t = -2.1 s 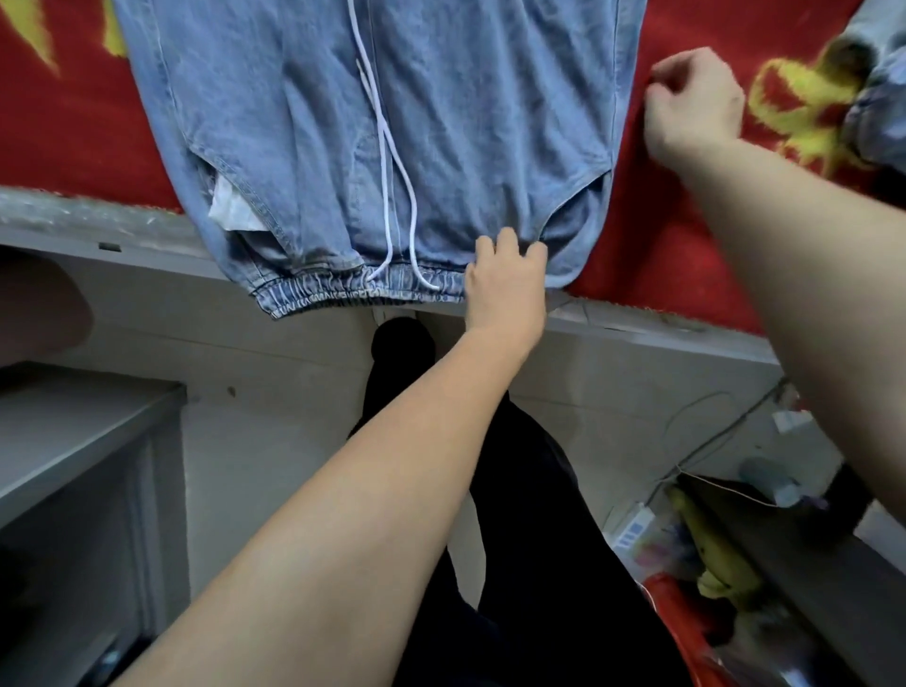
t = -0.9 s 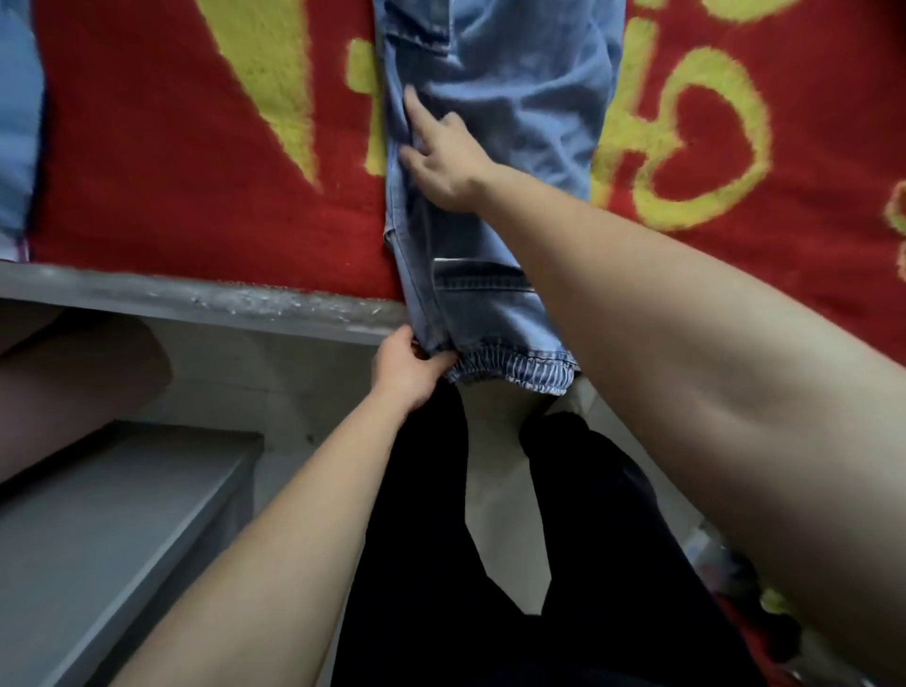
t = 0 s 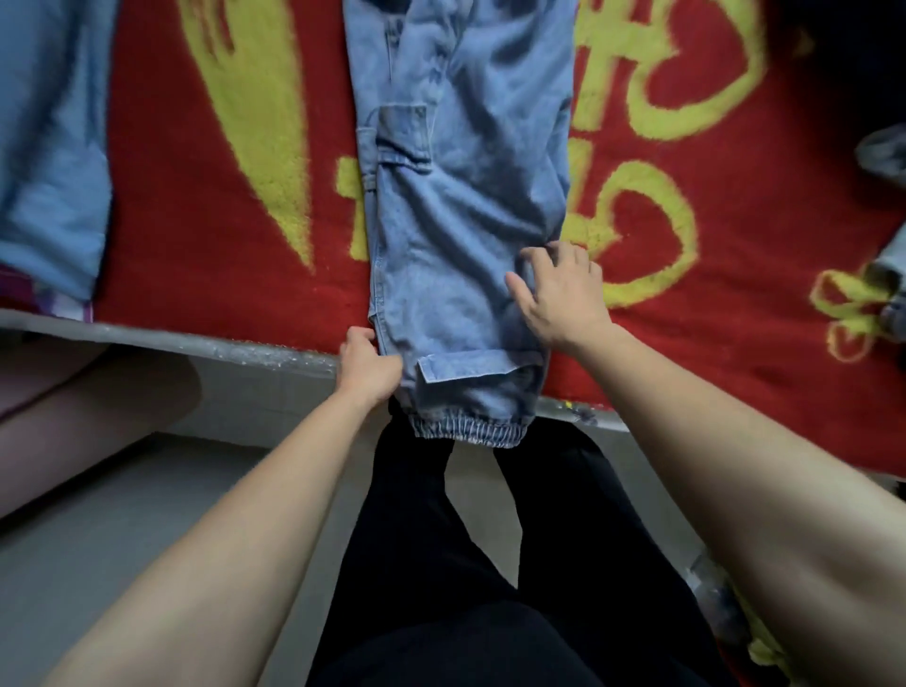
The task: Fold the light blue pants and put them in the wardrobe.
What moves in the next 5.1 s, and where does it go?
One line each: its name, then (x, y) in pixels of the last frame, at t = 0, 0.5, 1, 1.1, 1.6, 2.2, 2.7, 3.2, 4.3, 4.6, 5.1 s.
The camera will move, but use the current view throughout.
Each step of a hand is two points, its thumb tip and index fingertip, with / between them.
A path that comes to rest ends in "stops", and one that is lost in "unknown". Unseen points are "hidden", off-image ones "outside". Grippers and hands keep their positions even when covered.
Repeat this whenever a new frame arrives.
light blue cargo pants: (464, 177) (477, 82) (469, 49) (473, 52) (472, 31) outside (458, 4) (461, 20) outside outside (457, 5)
left hand: (396, 358)/(376, 342) (421, 7)/(390, 7) outside outside outside outside outside outside outside outside outside
right hand: (511, 277)/(530, 250) outside outside outside outside outside outside outside outside outside outside

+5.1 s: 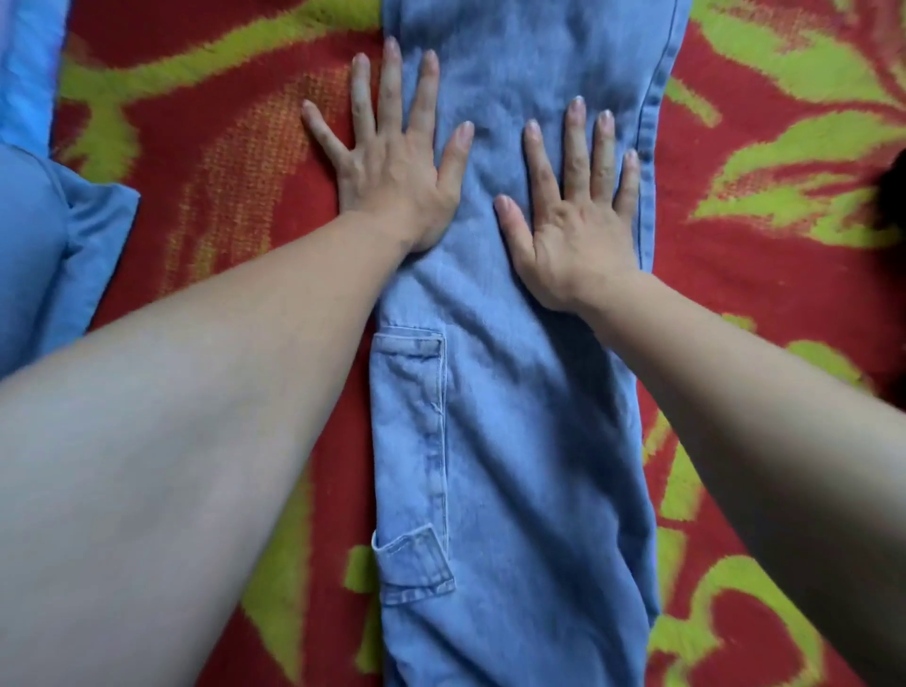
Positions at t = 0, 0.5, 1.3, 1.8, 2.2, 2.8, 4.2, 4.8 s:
light blue cargo pants: (510, 361) (509, 462) (517, 576) outside outside outside outside outside
left hand: (460, 129)/(421, 63) (413, 366)/(384, 314) outside outside outside outside outside outside
right hand: (504, 202)/(537, 130) (545, 459)/(574, 394) outside outside outside outside outside outside

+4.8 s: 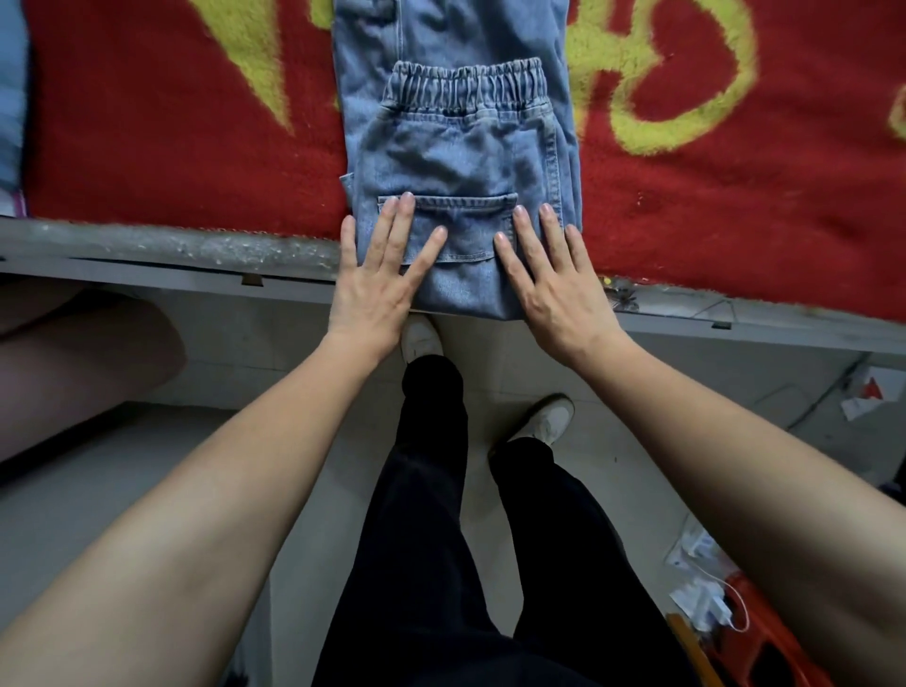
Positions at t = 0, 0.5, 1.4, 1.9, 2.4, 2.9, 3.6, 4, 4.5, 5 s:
light blue cargo pants: (460, 149) (470, 115) (482, 25) (463, 31) (466, 59) (474, 55) (473, 52) outside outside outside
left hand: (387, 284)/(433, 219) (401, 295)/(431, 219) outside (419, 121)/(410, 65) (420, 163)/(405, 104) (407, 198)/(428, 112) (403, 205)/(406, 156) outside (418, 89)/(368, 28) outside
right hand: (531, 285)/(506, 229) (532, 296)/(517, 237) outside (492, 205)/(523, 62) (515, 245)/(526, 124) (540, 185)/(525, 110) (597, 126)/(602, 128) outside (509, 84)/outside (489, 7)/outside

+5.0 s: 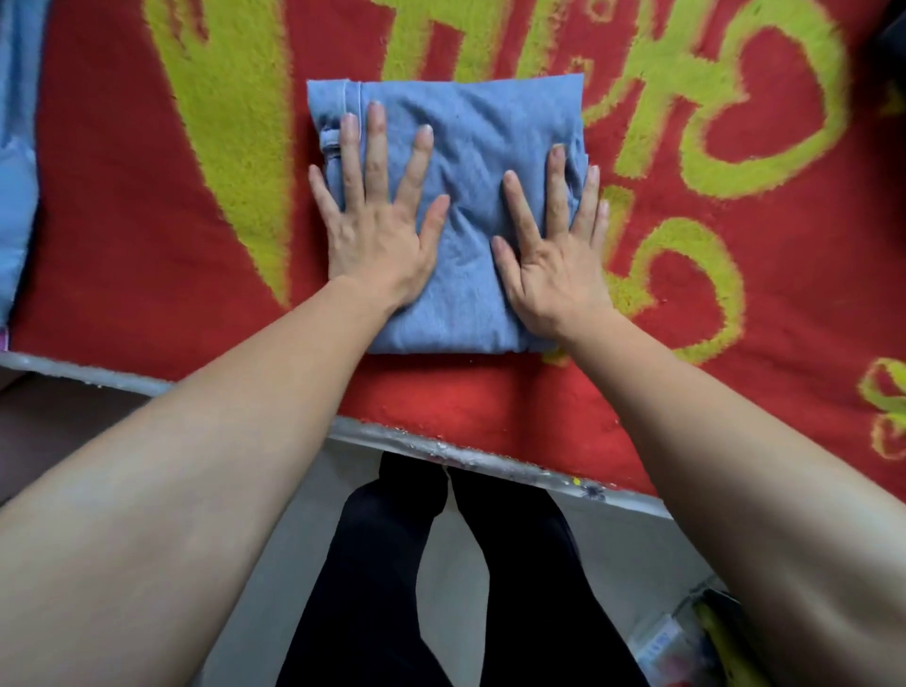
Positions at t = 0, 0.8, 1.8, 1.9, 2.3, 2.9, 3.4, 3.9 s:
left hand: (440, 201)/(418, 136) (337, 151)/(394, 182) unknown
right hand: (497, 241)/(514, 177) (552, 142)/(537, 165) unknown

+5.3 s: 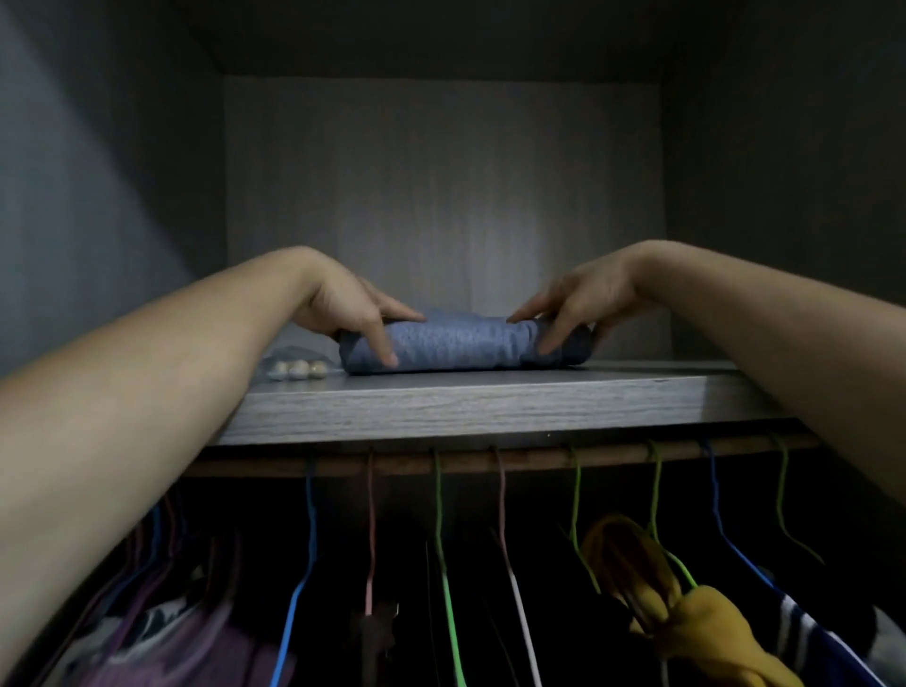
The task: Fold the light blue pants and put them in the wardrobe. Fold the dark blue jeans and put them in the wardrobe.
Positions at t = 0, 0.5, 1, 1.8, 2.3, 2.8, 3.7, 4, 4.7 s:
light blue cargo pants: (460, 344) (463, 341) (529, 339) hidden hidden hidden hidden hidden hidden
left hand: (396, 365)/(420, 325) (396, 347)/(415, 303) (473, 245)/(448, 161) unknown
right hand: (542, 351)/(510, 323) (539, 337)/(525, 296) (676, 269)/(674, 194) unknown

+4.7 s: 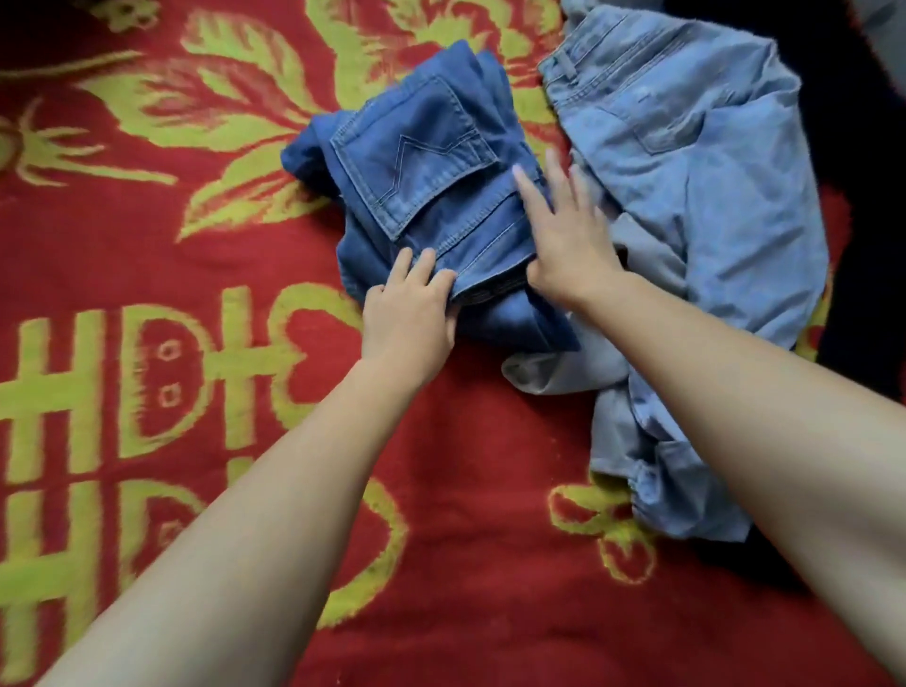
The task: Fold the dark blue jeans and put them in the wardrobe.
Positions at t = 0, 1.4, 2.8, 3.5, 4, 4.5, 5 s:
dark blue jeans: (432, 191) hidden outside hidden hidden hidden hidden

